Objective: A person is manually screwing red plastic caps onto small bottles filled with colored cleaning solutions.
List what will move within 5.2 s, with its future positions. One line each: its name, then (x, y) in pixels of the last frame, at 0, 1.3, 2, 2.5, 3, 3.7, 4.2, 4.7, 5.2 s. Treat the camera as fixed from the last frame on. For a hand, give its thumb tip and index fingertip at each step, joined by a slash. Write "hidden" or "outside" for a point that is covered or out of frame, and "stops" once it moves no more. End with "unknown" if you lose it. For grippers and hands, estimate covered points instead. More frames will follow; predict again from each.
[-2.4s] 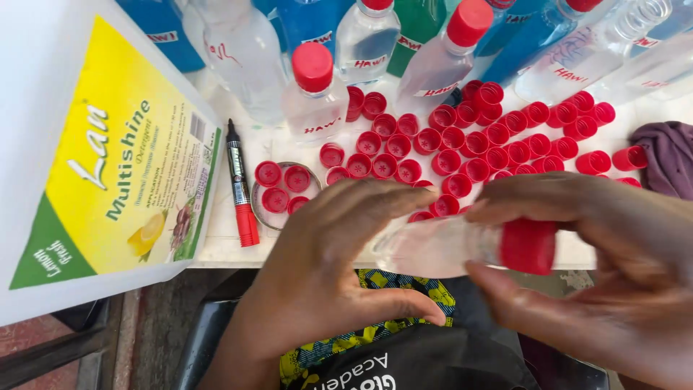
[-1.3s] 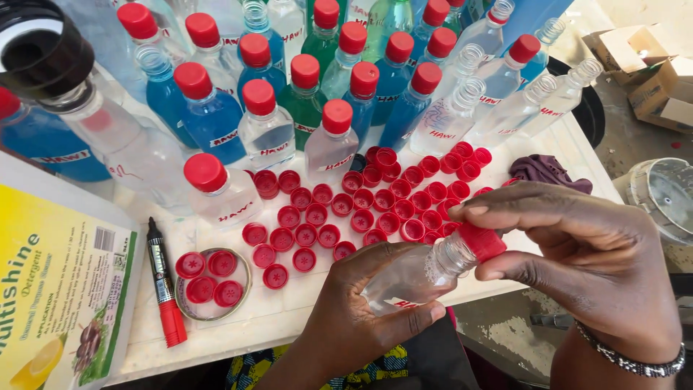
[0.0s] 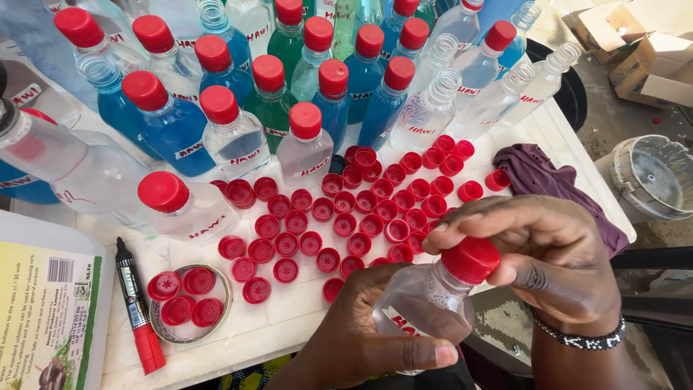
small clear labelled bottle: (424, 309) (479, 360) (462, 339) (455, 345) (442, 310) (432, 306) (666, 121) (555, 33) (542, 35)
red screw cap: (470, 259) hidden hidden hidden hidden (494, 285) outside outside outside
left hand: (453, 350)/(455, 315) (484, 387)/(497, 377) (475, 341)/(461, 301) (483, 379)/(487, 345) (457, 315)/(441, 282) (465, 303)/(432, 268) (465, 319)/(443, 265) (441, 311)/(433, 298) (434, 308)/(429, 294)
right hand: (496, 272)/(468, 222) outside/(633, 371) (516, 233)/(460, 197) (562, 274)/(465, 221) (499, 209)/(457, 182) (463, 316)/(445, 264) outside (562, 5)/outside (539, 15)/outside

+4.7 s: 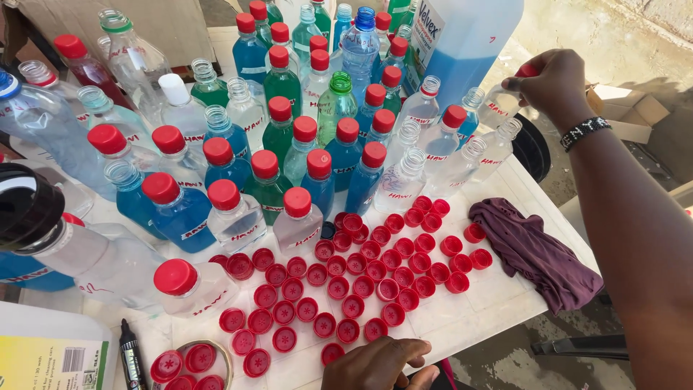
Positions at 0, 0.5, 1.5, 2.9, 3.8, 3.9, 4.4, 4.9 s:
small clear labelled bottle: (501, 104) (491, 106) hidden (484, 118) stops
red screw cap: (527, 73) (504, 78) hidden (497, 94) stops
small clear labelled bottle: (493, 152) (493, 152) (493, 152) (520, 217) (366, 338) (370, 340) (391, 369) (396, 373)
red screw cap: hidden hidden hidden (457, 294) (431, 291) (432, 291) (442, 320) (452, 337)
left hand: (434, 360)/(425, 347) (428, 358)/(422, 344) (430, 360)/(421, 349) (439, 375)/(412, 321) (391, 349)/(374, 301) (394, 353)/(379, 304) (413, 382)/(393, 327) outside/(392, 328)
right hand: (502, 85)/(522, 79) (484, 93)/(500, 75) (464, 105)/(474, 94) (527, 214)/(538, 160) (433, 310)/(426, 300) (436, 307)/(431, 302) (441, 354)/(438, 307) (453, 349)/(417, 312)

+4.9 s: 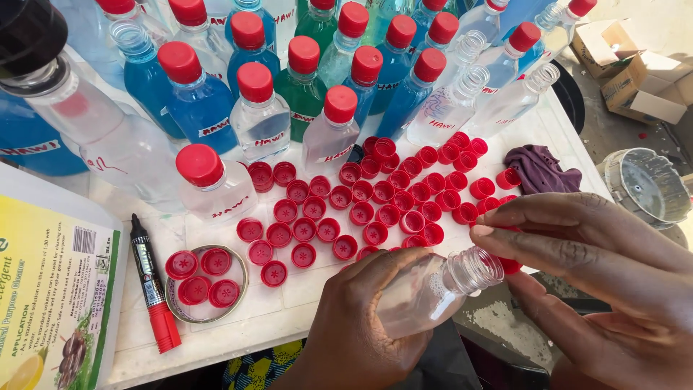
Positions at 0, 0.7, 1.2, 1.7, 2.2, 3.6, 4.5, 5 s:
small clear labelled bottle: (429, 292) (414, 299) (402, 285) (387, 288) (397, 293) (426, 360) (414, 379) (419, 385)
red screw cap: (507, 260) (477, 259) (466, 249) (452, 251) (455, 255) (502, 350) outside outside
left hand: (430, 311)/(432, 248) (434, 329)/(415, 327) (402, 299)/(403, 240) (407, 312)/(416, 269) (404, 318)/(405, 276) outside/(462, 372) outside/(433, 333) (441, 381)/(451, 374)
right hand: (512, 270)/(480, 227) (513, 270)/(465, 247) (474, 289)/(461, 220) (522, 291)/(478, 232) (465, 281)/(442, 233) outside/(462, 296) (488, 369)/(502, 345) (489, 354)/(500, 356)

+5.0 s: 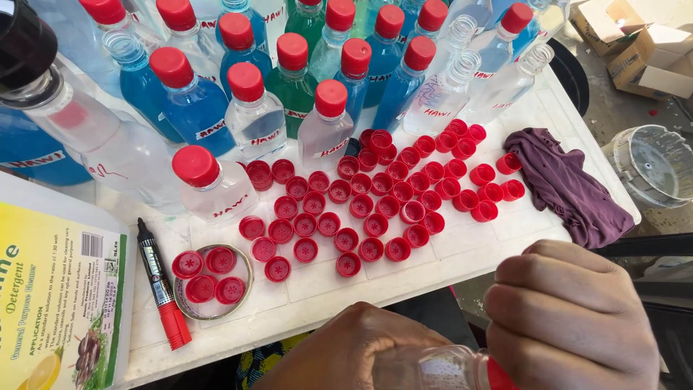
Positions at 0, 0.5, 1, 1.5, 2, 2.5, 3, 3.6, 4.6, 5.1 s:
small clear labelled bottle: (424, 369) (409, 287) (423, 343) (400, 277) (522, 227) (555, 67) (547, 58) (541, 69) stops
red screw cap: (499, 375) (459, 280) (485, 358) (462, 258) (636, 195) (601, 32) (591, 19) hidden hidden (594, 49)
purple cloth: (567, 186) (567, 186) (567, 186) (567, 186) (567, 186) (567, 186) (567, 186) (543, 158) (559, 218) (601, 233)
left hand: (443, 363)/(454, 357) (375, 256)/(385, 224) (428, 360)/(450, 306) (373, 261)/(381, 220) (448, 297)/(416, 217) (386, 275)/(386, 240) (381, 273)/(384, 246) (372, 270)/(399, 242) (393, 260)/(401, 262) (394, 308)/(402, 311)
right hand: (485, 333)/(499, 336) (475, 249)/(494, 297) (472, 343)/(499, 331) (431, 277)/(457, 256) (563, 203)/(585, 180) (566, 33)/(594, 46) (561, 2)/(589, 42) (543, 161)/(549, 151) (523, 152)/(506, 136) (511, 155)/(492, 149)

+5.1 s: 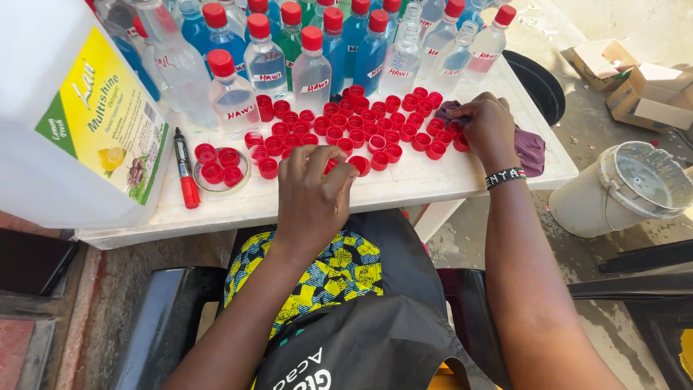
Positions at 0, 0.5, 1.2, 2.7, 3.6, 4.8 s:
purple cloth: (509, 139) (515, 145) (473, 206) (462, 182) (460, 163) (460, 163)
left hand: (348, 174)/(354, 174) (334, 176)/(339, 171) (330, 180)/(335, 180) (322, 185)/(328, 182) (295, 181)/(295, 172) (334, 40)/outside
right hand: (470, 119)/(454, 114) (529, 131)/(516, 117) (472, 175)/(466, 164) (470, 165)/(462, 152) (457, 106)/(469, 95) (397, 157)/(405, 136)

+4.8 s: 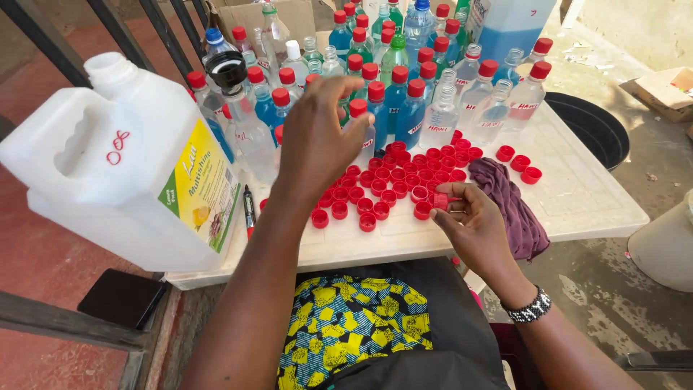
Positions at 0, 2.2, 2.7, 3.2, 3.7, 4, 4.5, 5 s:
small clear bottle with red neck ring: (465, 73) (427, 146) (403, 214) stops
red screw cap: (440, 202) (481, 180) (419, 180) (409, 191) (410, 187) (407, 180) (405, 181) (408, 188)
left hand: (368, 118)/(359, 80) (416, 120)/(409, 110) (407, 206)/(405, 179) (421, 204)/(408, 177) (423, 202)/(404, 177) (407, 203)/(403, 180) (412, 205)/(413, 195) (421, 202)/(404, 179)
right hand: (430, 210)/(437, 190) (467, 187)/(485, 167) (421, 192)/(419, 168) (423, 192)/(395, 187) (420, 190)/(402, 180) (405, 196)/(408, 179) (386, 183)/(422, 187) (425, 193)/(397, 178)

